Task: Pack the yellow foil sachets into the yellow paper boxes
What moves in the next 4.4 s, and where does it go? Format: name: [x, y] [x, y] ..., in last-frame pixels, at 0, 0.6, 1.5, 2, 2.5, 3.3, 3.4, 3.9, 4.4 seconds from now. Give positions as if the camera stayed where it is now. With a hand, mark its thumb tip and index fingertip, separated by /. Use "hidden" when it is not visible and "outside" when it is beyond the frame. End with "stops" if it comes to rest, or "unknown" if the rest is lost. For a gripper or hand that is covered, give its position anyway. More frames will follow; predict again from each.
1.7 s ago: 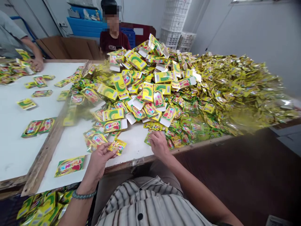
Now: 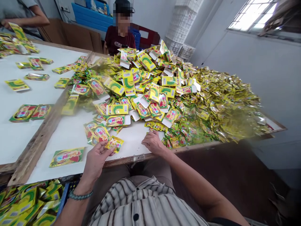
yellow foil sachet: [114, 144] [116, 144] [116, 144] [116, 144] [120, 146] [130, 149] [130, 147] [131, 144] [119, 146]
green and yellow foil sachet: [152, 136] [152, 136] [152, 136] [152, 136] [152, 136] [153, 142] [153, 144] [142, 145] [123, 145]
left hand: [116, 147]/[109, 142] [116, 148]/[110, 142] [116, 147]/[110, 142] [116, 147]/[111, 142] [120, 149]/[115, 142] [130, 149]/[129, 143] [133, 148]/[131, 143] [136, 142]/[131, 141] [122, 146]/[119, 141]
right hand: [143, 143]/[144, 145] [164, 149]/[165, 153] [147, 144]/[147, 145] [165, 153]/[165, 155] [196, 167]/[195, 167] [150, 142]/[150, 137] [150, 143]/[150, 135] [141, 140]/[145, 139] [123, 145]/[127, 145]

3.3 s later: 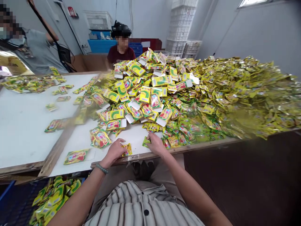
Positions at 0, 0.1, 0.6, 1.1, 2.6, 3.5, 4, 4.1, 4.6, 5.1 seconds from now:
yellow foil sachet: [127, 149] [125, 148] [122, 144] [111, 146] [127, 139] hidden hidden hidden hidden hidden
green and yellow foil sachet: [147, 142] [147, 143] [131, 143] [114, 143] [128, 135] [123, 140] hidden hidden hidden hidden
yellow paper box: [103, 138] [103, 138] [103, 138] [103, 138] [116, 149] [116, 151] [117, 149] [117, 149] hidden hidden
left hand: [126, 149]/[125, 144] [127, 148]/[126, 144] [125, 141]/[124, 141] [112, 145]/[112, 142] [118, 142]/[119, 142] [119, 144]/[121, 142] stops
right hand: [147, 143]/[147, 138] [147, 144]/[147, 135] [131, 139]/[138, 139] [114, 145]/[120, 145] [128, 138]/[129, 139] [124, 143]/[124, 140] [127, 142]/[127, 140] [125, 141]/[124, 143] [130, 142]/[129, 140] [169, 117]/[166, 115]

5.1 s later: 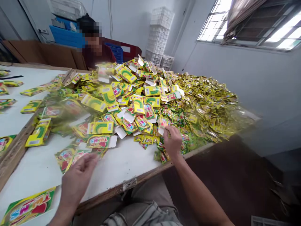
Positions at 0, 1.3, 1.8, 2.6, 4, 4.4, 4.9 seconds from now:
yellow paper box: [164, 124] [121, 166] [117, 172] [122, 174] [118, 175] [121, 173] [110, 174]
green and yellow foil sachet: hidden [156, 149] [129, 152] [131, 156] [128, 160] hidden hidden
left hand: [99, 157]/[96, 154] [124, 160]/[122, 151] [122, 160]/[122, 154] [129, 165]/[127, 155] [124, 165]/[124, 156] [124, 164]/[125, 156] [114, 165]/[114, 159]
right hand: [167, 130]/[164, 128] [156, 154]/[153, 155] [135, 153]/[135, 146] [138, 151]/[138, 150] [131, 161]/[131, 162] [125, 165]/[125, 168] [128, 161]/[124, 159]

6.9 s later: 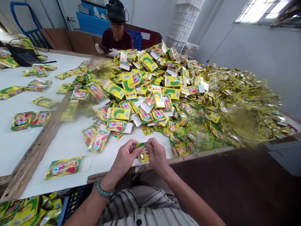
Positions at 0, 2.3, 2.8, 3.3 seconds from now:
small bunch of foil sachets: [144, 152] [143, 141] hidden hidden
yellow paper box: [117, 126] [116, 132] [128, 148] [130, 153]
left hand: [143, 146]/[141, 147] [113, 128]/[120, 120] [127, 143]/[128, 138] [129, 148]/[130, 143]

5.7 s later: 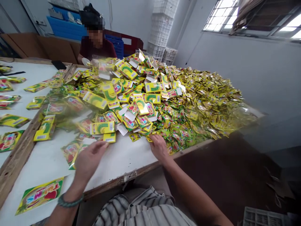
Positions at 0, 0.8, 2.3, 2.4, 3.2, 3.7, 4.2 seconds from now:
small bunch of yellow foil sachets: [150, 138] [135, 155] [125, 162] [123, 161] [123, 152] [125, 150] [122, 154]
yellow paper box: [79, 156] [79, 156] [79, 156] [79, 156] [92, 158] [112, 161] [113, 157]
right hand: [151, 141]/[148, 139] [160, 145]/[161, 142] [128, 158]/[127, 154] [126, 157]/[126, 153] [121, 152]/[121, 152] stops

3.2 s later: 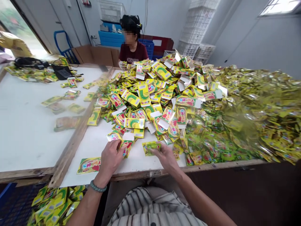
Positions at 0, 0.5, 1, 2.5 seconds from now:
yellow paper box: [126, 147] [141, 154] [142, 150] [145, 162]
left hand: [127, 144]/[124, 143] [140, 150]/[139, 146] [129, 146]/[121, 139] [149, 158]/[146, 151]
right hand: [150, 148]/[149, 147] [151, 147]/[151, 146] [150, 147]/[149, 147] [155, 148]/[155, 152]

